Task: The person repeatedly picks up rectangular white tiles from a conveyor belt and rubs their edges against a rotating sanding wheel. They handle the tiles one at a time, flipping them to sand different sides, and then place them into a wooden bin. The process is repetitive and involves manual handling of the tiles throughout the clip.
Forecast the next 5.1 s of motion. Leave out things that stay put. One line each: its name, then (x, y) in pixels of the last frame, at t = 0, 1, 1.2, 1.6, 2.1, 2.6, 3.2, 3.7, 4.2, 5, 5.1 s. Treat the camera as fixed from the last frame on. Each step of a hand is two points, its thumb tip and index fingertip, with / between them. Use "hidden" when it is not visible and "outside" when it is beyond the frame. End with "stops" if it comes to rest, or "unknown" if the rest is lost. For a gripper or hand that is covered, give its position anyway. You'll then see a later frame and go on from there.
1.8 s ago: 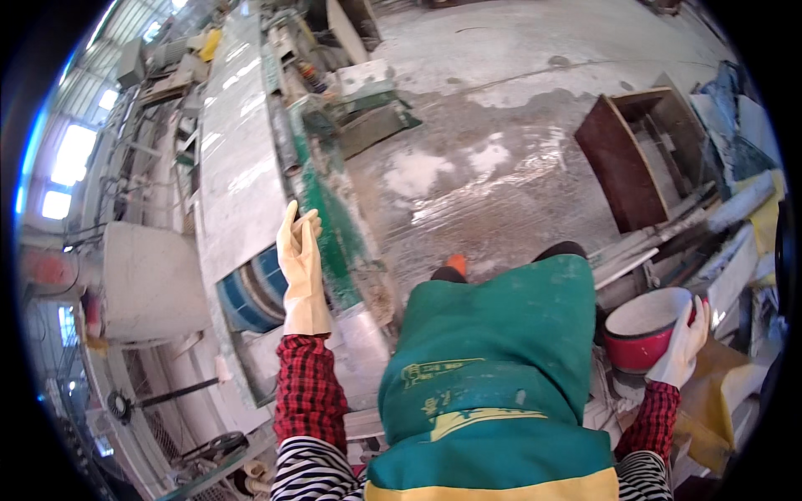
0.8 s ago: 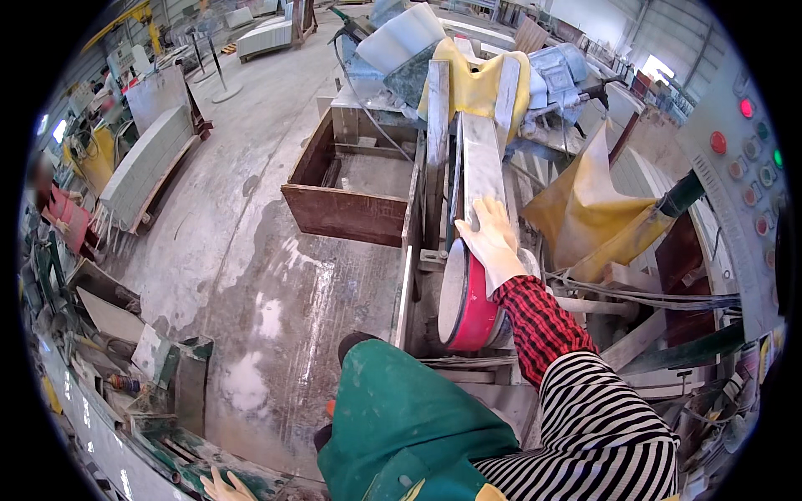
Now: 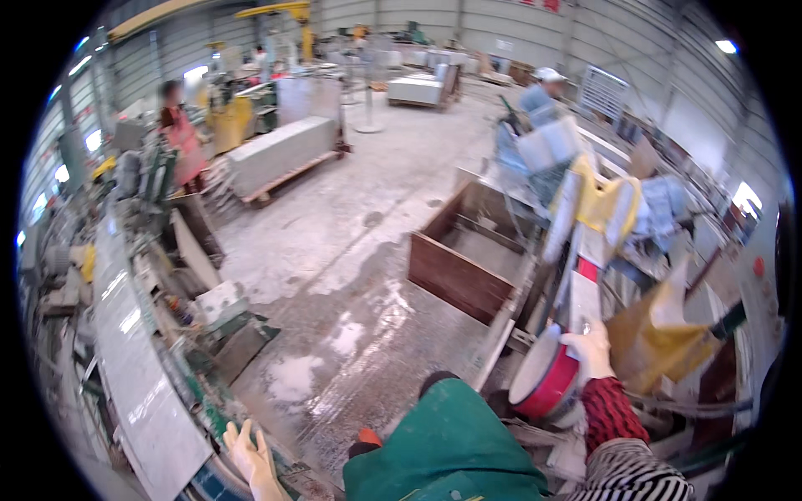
rectangular white marble tile: (584, 307) (324, 422) (351, 420) (368, 420) (352, 418) (368, 435) (370, 400) (273, 481) (195, 495) (187, 477) (185, 477)
left hand: (245, 428)/(227, 421) (300, 426)/(303, 411) (326, 425)/(328, 409) (341, 425)/(342, 407) (323, 423)/(321, 405) (290, 375)/(274, 359) (384, 452)/(358, 409) (256, 490)/(250, 474) outside/(191, 498) (188, 484)/(190, 477) (195, 483)/(198, 482)
right hand: (564, 337)/(582, 316) (365, 443)/(341, 397) (358, 408)/(342, 365) (360, 363)/(358, 338) (394, 432)/(373, 408) (404, 446)/(387, 422) (395, 410)/(383, 389) (402, 380)/(386, 370) (509, 318)/(501, 316) (510, 326)/(502, 324) (509, 326)/(501, 324)

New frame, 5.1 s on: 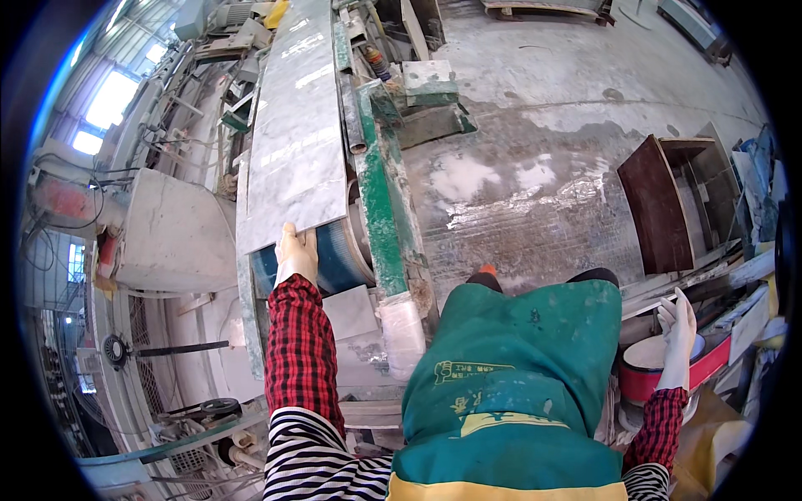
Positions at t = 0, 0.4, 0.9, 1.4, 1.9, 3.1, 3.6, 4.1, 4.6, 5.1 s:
rectangular white marble tile: (293, 215) (292, 219) (295, 197) stops
rectangular white marble tile: (748, 324) (748, 324) (748, 324) (748, 324) (748, 324) (748, 324) (748, 324) (748, 324) (744, 349) (657, 157)
left hand: (300, 225)/(303, 224) (286, 224)/(294, 231) (357, 193)/(344, 176) (397, 205)/(395, 179) (396, 205)/(396, 183) (392, 223)/(398, 199) (395, 213)/(398, 195) (402, 215)/(404, 195) (412, 206)/(405, 192) (526, 196)/(528, 185)
right hand: (683, 297)/(678, 289) (683, 300)/(679, 292) (735, 321)/(741, 313) (721, 337)/(735, 334) (718, 342)/(733, 338) (708, 359)/(724, 352) (708, 348)/(724, 344) (711, 337)/(728, 352) (715, 347)/(729, 353) (645, 224)/(655, 190)

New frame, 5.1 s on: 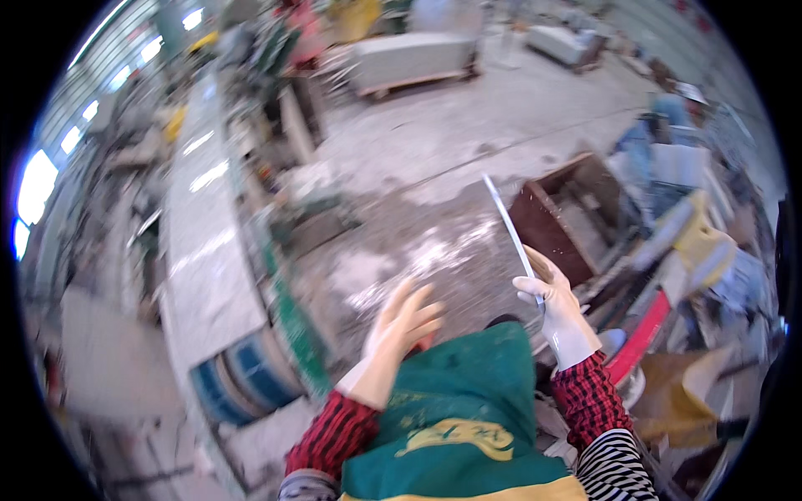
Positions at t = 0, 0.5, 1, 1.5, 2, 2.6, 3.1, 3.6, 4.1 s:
rectangular white marble tile: (513, 238) (272, 361) (234, 369) (227, 363) (229, 364) (233, 359) hidden hidden hidden
left hand: (412, 299)/(413, 284) (263, 367)/(264, 353) (230, 376)/(233, 368) (227, 361)/(239, 360) (227, 369)/(234, 381) (327, 317)/(317, 298) (327, 315)/(318, 307) stops
right hand: (519, 287)/(525, 250) (397, 343)/(380, 310) (619, 296)/(624, 281) (642, 333)/(653, 325) (640, 336)/(648, 330) (638, 320)/(651, 312) (636, 323)/(650, 316) (636, 325)/(648, 322) (632, 329)/(645, 324)

